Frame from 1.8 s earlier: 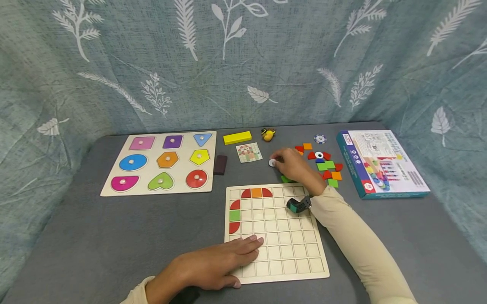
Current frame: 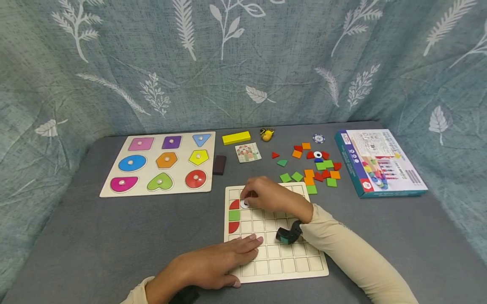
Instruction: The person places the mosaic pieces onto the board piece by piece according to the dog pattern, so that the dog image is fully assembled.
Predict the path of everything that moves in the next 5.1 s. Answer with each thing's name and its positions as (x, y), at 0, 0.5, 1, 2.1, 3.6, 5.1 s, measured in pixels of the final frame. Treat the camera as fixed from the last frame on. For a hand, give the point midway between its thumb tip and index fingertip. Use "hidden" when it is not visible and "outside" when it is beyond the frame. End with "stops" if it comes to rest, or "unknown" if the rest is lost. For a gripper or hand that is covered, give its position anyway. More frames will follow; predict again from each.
red triangle piece: (275, 155) (275, 155) hidden (276, 158) (255, 205) (256, 204)
right hand: (234, 199) (252, 171) (262, 153) (264, 157) (246, 201) (286, 165)

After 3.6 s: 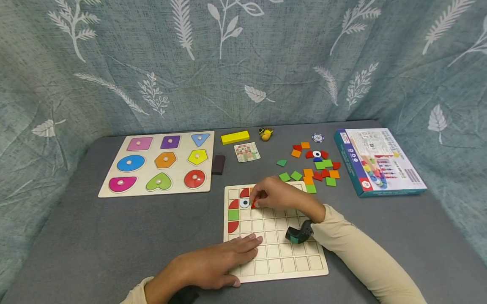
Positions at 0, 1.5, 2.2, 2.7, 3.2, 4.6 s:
white round eye piece: (317, 153) (317, 153) (317, 153) (316, 154) (313, 152) (269, 199)
right hand: (245, 201) (285, 164) (303, 149) (302, 152) (298, 152) (257, 196)

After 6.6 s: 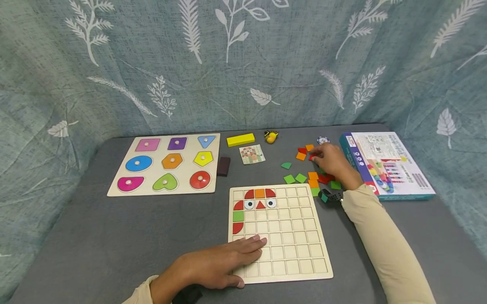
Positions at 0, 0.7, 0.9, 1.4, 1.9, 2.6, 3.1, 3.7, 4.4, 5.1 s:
red quarter-circle piece: (312, 158) (294, 169) (282, 179) (257, 204) (250, 216) stops
red quarter-circle piece: (302, 150) (302, 150) (302, 150) (302, 150) (302, 150) (302, 150) (302, 150) (302, 150) (302, 149) (289, 163)
right hand: (299, 156) (283, 167) (271, 176) (245, 201) (240, 213) (252, 190) (273, 165) (291, 149) (291, 151) (277, 162)

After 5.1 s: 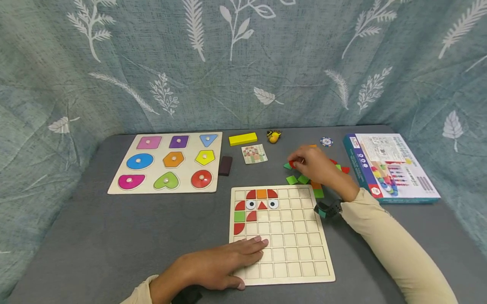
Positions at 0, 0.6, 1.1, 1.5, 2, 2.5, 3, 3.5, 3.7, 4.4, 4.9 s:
red quarter-circle piece: (292, 164) (270, 195) (253, 224) stops
orange square piece: (316, 177) (316, 177) (316, 177) (316, 177) (316, 177) (315, 177) (315, 178) (314, 178) (314, 179) (284, 196) (266, 223)
right hand: (280, 163) (257, 194) (242, 219) (241, 223) (252, 208) (281, 188) (298, 172) (300, 175) (298, 176) (270, 192) (253, 216)

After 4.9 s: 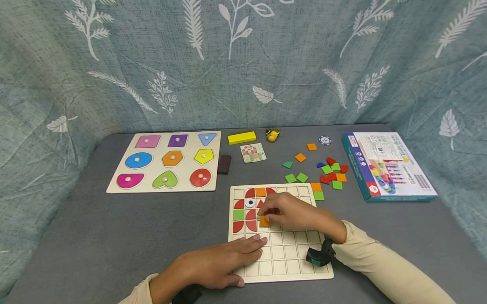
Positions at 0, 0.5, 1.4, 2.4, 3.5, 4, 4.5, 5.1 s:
red quarter-circle piece: (324, 179) (324, 179) (324, 179) hidden (321, 176) (291, 194) (273, 212) (273, 214)
right hand: (252, 215) (250, 219) (251, 218) (305, 176) (305, 175) (278, 190) (259, 207) (266, 203)

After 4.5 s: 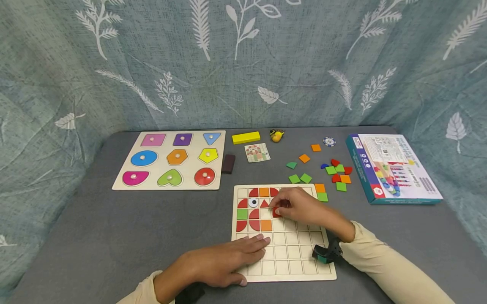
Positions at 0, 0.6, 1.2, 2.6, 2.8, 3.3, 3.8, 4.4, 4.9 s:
red quarter-circle piece: (336, 178) (336, 178) hidden (333, 174) (333, 175) (323, 177) (302, 190) (282, 214) (277, 223)
right hand: (263, 207) (269, 203) (305, 185) (319, 175) (317, 176) (306, 178) (286, 191) (269, 211) (264, 221)

